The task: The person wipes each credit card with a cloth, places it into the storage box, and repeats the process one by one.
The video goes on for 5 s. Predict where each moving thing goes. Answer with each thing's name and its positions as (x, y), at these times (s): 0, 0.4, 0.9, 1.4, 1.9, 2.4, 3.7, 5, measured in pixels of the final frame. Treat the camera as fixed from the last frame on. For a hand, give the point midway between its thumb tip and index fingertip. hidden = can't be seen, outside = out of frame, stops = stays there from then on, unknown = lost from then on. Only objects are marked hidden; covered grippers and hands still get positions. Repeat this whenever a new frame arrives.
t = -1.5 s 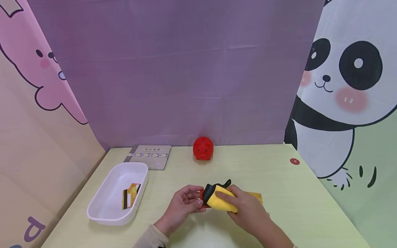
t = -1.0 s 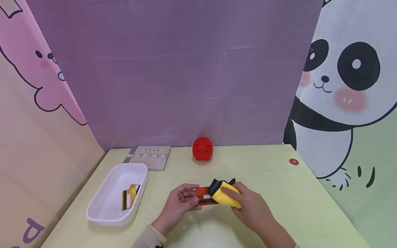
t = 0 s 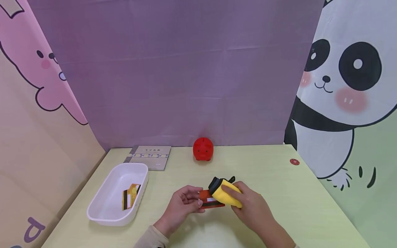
yellow cloth with black trim: (226, 192) (232, 188) (236, 186) (243, 185) (253, 184) (260, 183) (262, 184) (264, 184)
red credit card: (211, 199) (206, 193) (202, 188) (199, 187) (195, 184) (180, 174) (126, 180) (130, 189)
left hand: (210, 192) (204, 187) (200, 185) (198, 183) (194, 181) (180, 176) (131, 180) (134, 179)
right hand: (233, 194) (240, 190) (244, 188) (251, 185) (259, 184) (266, 184) (268, 183) (269, 183)

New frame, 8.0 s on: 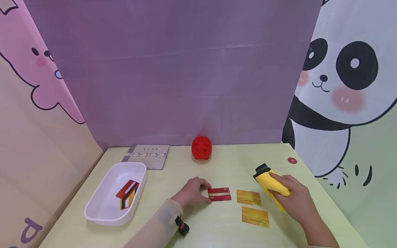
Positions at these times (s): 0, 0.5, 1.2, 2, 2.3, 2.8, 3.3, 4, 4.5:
yellow cloth with black trim: (270, 182) (269, 182) (269, 182) (259, 180) (252, 178) (234, 184) (226, 191) (225, 195) (221, 196)
red credit card: (220, 194) (219, 195) (217, 194) (209, 188) (206, 188) (208, 195) (210, 197) (209, 199) (207, 200)
left hand: (219, 193) (219, 191) (216, 190) (208, 182) (205, 182) (206, 189) (210, 190) (213, 193) (213, 193)
right hand: (275, 180) (275, 180) (274, 180) (264, 179) (258, 178) (241, 183) (233, 192) (232, 196) (230, 197)

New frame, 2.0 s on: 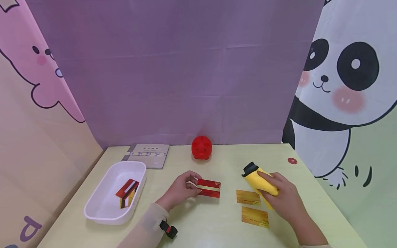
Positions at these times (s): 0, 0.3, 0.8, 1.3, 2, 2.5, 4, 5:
yellow cloth with black trim: (259, 180) (252, 178) (234, 184) (226, 191) (224, 195) (221, 196) (231, 191) (235, 188)
red credit card: (208, 188) (206, 188) (207, 195) (210, 197) (209, 199) (206, 199) (208, 196) (204, 195)
left hand: (208, 182) (205, 182) (205, 189) (210, 190) (212, 192) (212, 193) (207, 190) (203, 187)
right hand: (264, 179) (257, 178) (241, 183) (233, 191) (232, 195) (229, 197) (239, 193) (242, 190)

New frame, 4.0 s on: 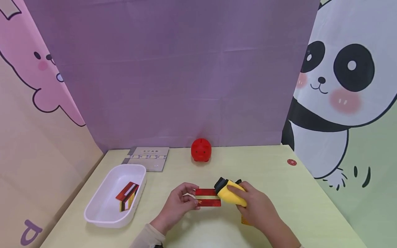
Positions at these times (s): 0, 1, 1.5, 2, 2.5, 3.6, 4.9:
yellow cloth with black trim: (231, 192) (235, 189) (235, 189) (234, 188) (225, 193) (222, 196) (225, 195)

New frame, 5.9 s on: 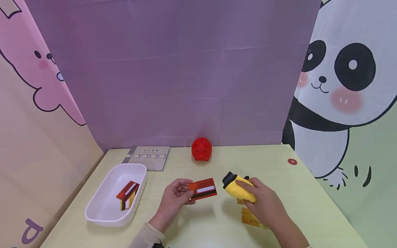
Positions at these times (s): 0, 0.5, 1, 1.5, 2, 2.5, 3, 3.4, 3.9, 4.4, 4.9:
yellow cloth with black trim: (239, 187) (244, 186) (252, 183) (254, 182) (255, 182) (254, 182) (254, 183) (254, 183) (254, 183) (257, 182) (264, 181)
red credit card: (203, 189) (190, 178) (175, 172) (149, 166) (128, 168) (120, 174) (121, 182) (124, 187) stops
left hand: (201, 184) (188, 178) (175, 173) (150, 170) (132, 171) (124, 175) (126, 179) (131, 182) (131, 182) (133, 176) (152, 170)
right hand: (246, 189) (252, 186) (260, 185) (260, 183) (260, 183) (261, 183) (260, 184) (260, 184) (260, 183) (263, 182) (270, 181)

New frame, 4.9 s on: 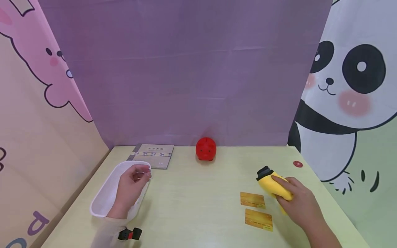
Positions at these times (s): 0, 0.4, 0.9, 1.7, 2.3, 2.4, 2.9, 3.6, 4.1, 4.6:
yellow cloth with black trim: (273, 183) (281, 183) (288, 183) (294, 183) (294, 184) (294, 184) (292, 184) stops
gold credit card: (259, 220) (259, 220) (259, 220) (259, 220) (259, 220) (259, 220) (259, 222) (258, 223) (256, 223) (249, 216)
left hand: (160, 170) (184, 171) (212, 179) (243, 198) (254, 209) (255, 211) (256, 216) (253, 217) (251, 215) (246, 204)
right hand: (279, 184) (287, 184) (293, 182) (299, 182) (299, 183) (299, 183) (298, 183) stops

